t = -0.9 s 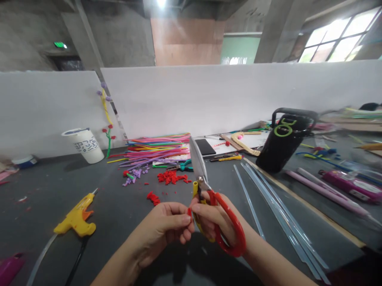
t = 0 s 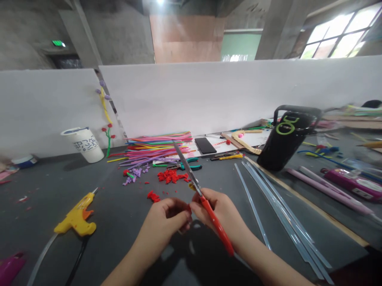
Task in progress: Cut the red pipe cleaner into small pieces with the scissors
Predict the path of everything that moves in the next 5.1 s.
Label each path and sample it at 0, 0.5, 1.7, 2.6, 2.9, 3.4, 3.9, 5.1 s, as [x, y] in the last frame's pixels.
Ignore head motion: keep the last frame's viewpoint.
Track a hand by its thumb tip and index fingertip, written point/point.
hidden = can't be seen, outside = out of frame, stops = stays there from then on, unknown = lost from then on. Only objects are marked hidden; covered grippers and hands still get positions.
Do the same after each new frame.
scissors with red and yellow handles: [198, 189] [197, 208] [195, 209] [204, 194] [199, 190] [194, 192] [198, 197] [197, 209]
short red pipe cleaner piece: [189, 208] [167, 188] [165, 187] [189, 210] [192, 219] [192, 217] [178, 196] [173, 192]
left hand: [192, 213]/[192, 213] [171, 195]/[171, 196] [171, 194]/[171, 197] [192, 215]/[190, 221] [195, 226]/[193, 229] [192, 222]/[193, 222] [181, 199]/[180, 201] [171, 197]/[174, 196]
right hand: [195, 208]/[198, 211] [193, 230]/[204, 218] [189, 228]/[204, 223] [195, 210]/[196, 215] [192, 211]/[196, 220] [195, 217]/[197, 216] [195, 216]/[202, 212] [196, 225]/[207, 223]

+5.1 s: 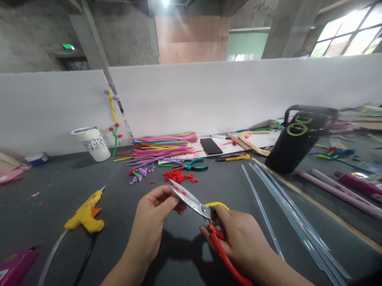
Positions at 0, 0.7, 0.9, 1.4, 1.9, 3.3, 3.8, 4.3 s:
scissors with red and yellow handles: [204, 210] [203, 210] [204, 208] [206, 190] [205, 190] [204, 209] stops
short red pipe cleaner piece: [181, 192] [182, 192] [181, 191] [199, 215] [200, 216] [178, 191] stops
left hand: [180, 197]/[183, 196] [180, 195]/[181, 195] [179, 194]/[181, 194] [203, 222]/[200, 223] [198, 220]/[198, 218] [180, 197]/[180, 198] stops
right hand: [204, 227]/[215, 224] [203, 225]/[214, 227] [207, 223]/[218, 227] [199, 209]/[201, 214] [202, 210]/[204, 212] [207, 224]/[213, 221] stops

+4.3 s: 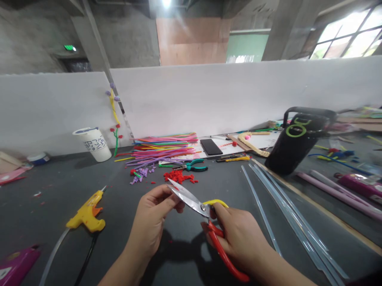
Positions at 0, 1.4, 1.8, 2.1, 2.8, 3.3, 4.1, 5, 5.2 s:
scissors with red and yellow handles: [203, 208] [205, 192] [212, 181] [204, 189] [205, 188] [209, 184] [213, 180] [214, 176] [212, 176]
short red pipe cleaner piece: [177, 189] [199, 219] [201, 205] [199, 210] [198, 209] [196, 205] hidden hidden hidden
left hand: [180, 195]/[180, 196] [199, 208]/[205, 222] [197, 211]/[192, 231] [200, 207]/[204, 219] [198, 208]/[198, 213] [199, 209]/[197, 214] [149, 188]/[153, 189] [180, 176]/[179, 172] unknown
right hand: [208, 224]/[214, 222] [200, 211]/[200, 215] [203, 199]/[206, 205] [199, 209]/[201, 211] [199, 203]/[203, 206] [199, 196]/[206, 205] [205, 190]/[218, 203] [205, 187]/[212, 196] [206, 189]/[212, 196]

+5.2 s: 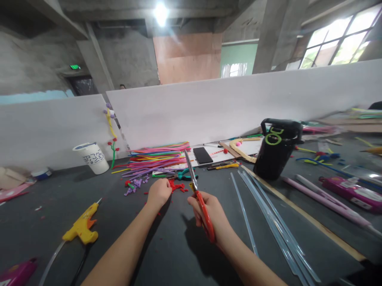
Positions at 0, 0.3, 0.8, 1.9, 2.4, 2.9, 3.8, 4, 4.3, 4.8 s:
scissors with red and yellow handles: [195, 186] [195, 185] [186, 197] [185, 199] [188, 213] [188, 216] [187, 215] [187, 216] [186, 216] [189, 209]
short red pipe cleaner piece: hidden [168, 185] [177, 216] [178, 216] [160, 200] [158, 199] [156, 198] [156, 197] [155, 197] [160, 202]
right hand: [189, 198]/[194, 205] [188, 198]/[193, 205] [180, 211]/[181, 214] [181, 215]/[183, 216] [186, 229]/[195, 224] [186, 230]/[197, 227] [187, 228]/[197, 227] [187, 228]/[197, 228] [185, 229]/[198, 229] [191, 224]/[199, 229]

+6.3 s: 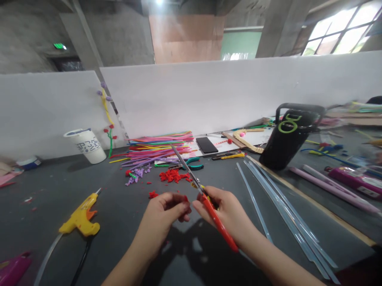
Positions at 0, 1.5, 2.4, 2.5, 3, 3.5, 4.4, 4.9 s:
scissors with red and yellow handles: [200, 190] [198, 204] [198, 205] [198, 205] [197, 204] [196, 205] [211, 178] [197, 188]
short red pipe cleaner piece: [186, 199] [169, 187] [167, 184] [166, 184] [164, 183] [164, 182] [195, 209] [196, 213]
left hand: [189, 204]/[190, 204] [173, 192]/[176, 194] [170, 192]/[172, 190] [170, 192]/[172, 190] [170, 191]/[171, 189] [169, 190]/[170, 190] [195, 211]/[196, 218] [198, 216]/[198, 213]
right hand: [197, 208]/[205, 211] [199, 221]/[207, 215] [199, 220]/[208, 217] [199, 219]/[207, 216] [197, 219]/[207, 216] [197, 218]/[207, 217] [200, 197]/[199, 202] [202, 212]/[203, 212]

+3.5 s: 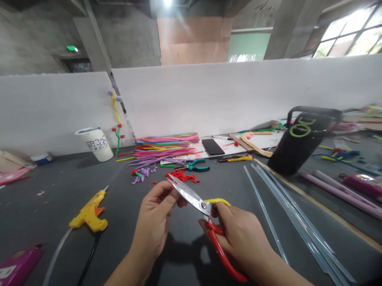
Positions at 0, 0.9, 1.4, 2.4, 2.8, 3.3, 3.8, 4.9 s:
scissors with red and yellow handles: [204, 207] [220, 180] [205, 190] [208, 203] [207, 208] stops
short red pipe cleaner piece: [173, 182] [203, 211] [204, 215] [184, 191] [182, 189] [181, 189] stops
left hand: [179, 190]/[180, 190] [204, 213]/[205, 220] [206, 218]/[206, 215] [184, 195]/[184, 197] [184, 198]/[186, 196] [184, 199]/[186, 195] [184, 198]/[186, 195] [183, 196]/[184, 193]
right hand: [204, 220]/[215, 220] [208, 198]/[207, 204] [210, 214]/[211, 214] [208, 222]/[215, 216] [207, 224]/[216, 220] [208, 225]/[217, 222] stops

